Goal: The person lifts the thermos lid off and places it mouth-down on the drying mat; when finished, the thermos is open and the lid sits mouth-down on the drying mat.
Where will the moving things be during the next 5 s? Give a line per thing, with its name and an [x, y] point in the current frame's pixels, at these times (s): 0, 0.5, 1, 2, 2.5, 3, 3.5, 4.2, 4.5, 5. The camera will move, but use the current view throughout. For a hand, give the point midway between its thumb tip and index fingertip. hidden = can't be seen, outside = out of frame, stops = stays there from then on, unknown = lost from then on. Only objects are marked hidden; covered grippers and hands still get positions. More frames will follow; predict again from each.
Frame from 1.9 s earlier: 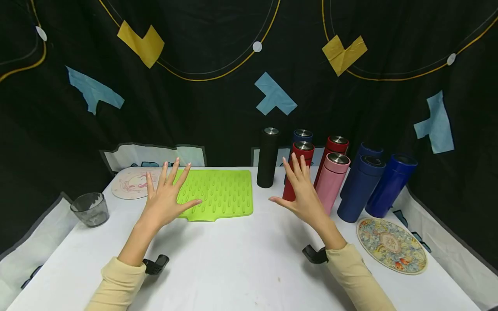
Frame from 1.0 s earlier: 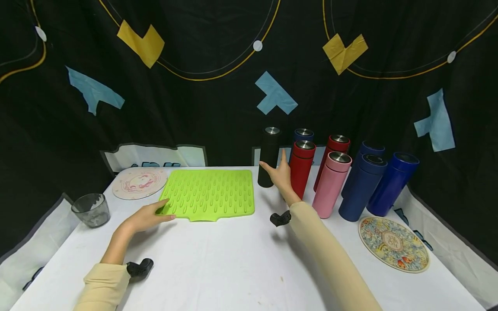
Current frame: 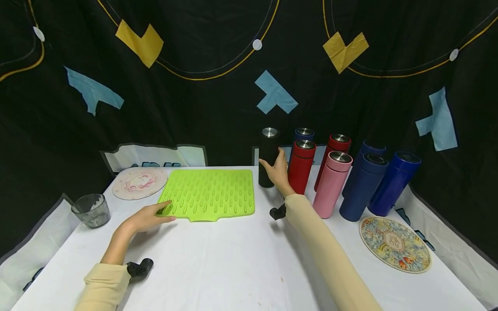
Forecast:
black thermos body: [267, 161] [264, 171] [265, 190] [263, 197] [262, 192] [263, 193] [263, 192] [265, 187] stops
black thermos lid: [269, 136] [263, 145] [244, 165] [231, 195] [229, 186] [230, 188] [229, 186] [229, 181] stops
left hand: [169, 208] [192, 190] [217, 168] [228, 196] [228, 187] [227, 190] [226, 187] [224, 179] [224, 183] [223, 179]
right hand: [263, 153] [258, 162] [251, 183] [248, 198] [249, 193] [249, 193] [249, 192] [251, 186] stops

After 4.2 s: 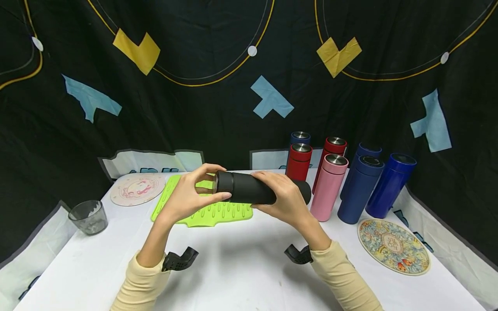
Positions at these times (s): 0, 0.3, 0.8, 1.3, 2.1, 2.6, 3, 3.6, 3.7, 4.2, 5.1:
black thermos lid: [224, 185] [224, 187] [224, 184] [223, 189] [224, 187] [224, 186] [223, 183] [226, 187] [225, 186] [217, 181] [196, 178]
left hand: [220, 183] [220, 187] [219, 183] [221, 191] [220, 188] [220, 186] [219, 182] [221, 188] [221, 187] [212, 178] [192, 176]
right hand: [247, 190] [247, 192] [247, 191] [247, 193] [247, 193] [247, 192] [247, 190] [249, 191] [248, 191] [251, 187] [254, 180]

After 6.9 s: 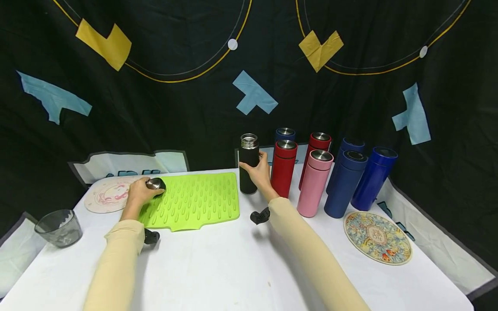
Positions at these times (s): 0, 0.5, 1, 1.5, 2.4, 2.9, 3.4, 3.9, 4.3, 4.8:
left hand: [152, 184] [150, 187] [145, 188] [146, 182] [159, 210] [160, 214] [161, 217] [161, 220] [161, 222] [161, 213]
right hand: [243, 156] [243, 155] [242, 156] [246, 158] [259, 167] [278, 159] [280, 165] [279, 171] stops

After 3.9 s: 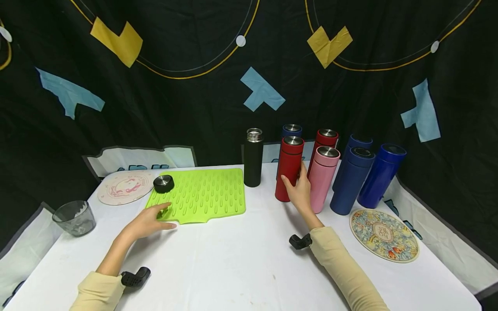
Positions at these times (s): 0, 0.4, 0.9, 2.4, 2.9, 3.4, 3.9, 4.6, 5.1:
red thermos body: [288, 172] [288, 171] [287, 169] [254, 193] [254, 200] [253, 199] [256, 192] stops
red thermos lid: [293, 144] [293, 145] [291, 140] [219, 185] [224, 192] [222, 193] [224, 185] stops
left hand: [170, 213] [170, 215] [170, 206] [220, 187] [226, 194] [222, 195] [224, 186] [222, 189] [223, 183]
right hand: [285, 167] [284, 168] [282, 166] [244, 193] [238, 199] [237, 199] [241, 193] stops

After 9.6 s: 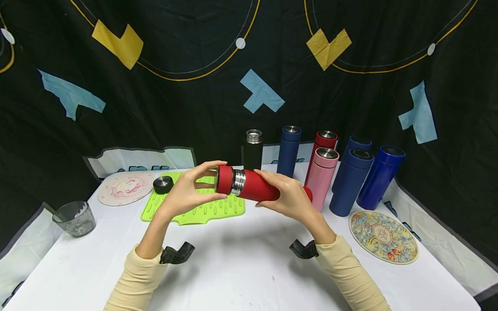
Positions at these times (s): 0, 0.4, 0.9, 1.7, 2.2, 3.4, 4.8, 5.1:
red thermos body: [263, 187] [264, 181] [270, 184] [266, 181] [262, 175] [255, 172] stops
red thermos lid: [223, 180] [215, 177] [204, 180] [185, 182] stops
left hand: [219, 181] [210, 176] [199, 180] [183, 181] [180, 180] [183, 180] [182, 187] [179, 200]
right hand: [250, 189] [254, 183] [260, 175] [260, 169] [258, 164] [251, 160] [254, 169] [263, 174]

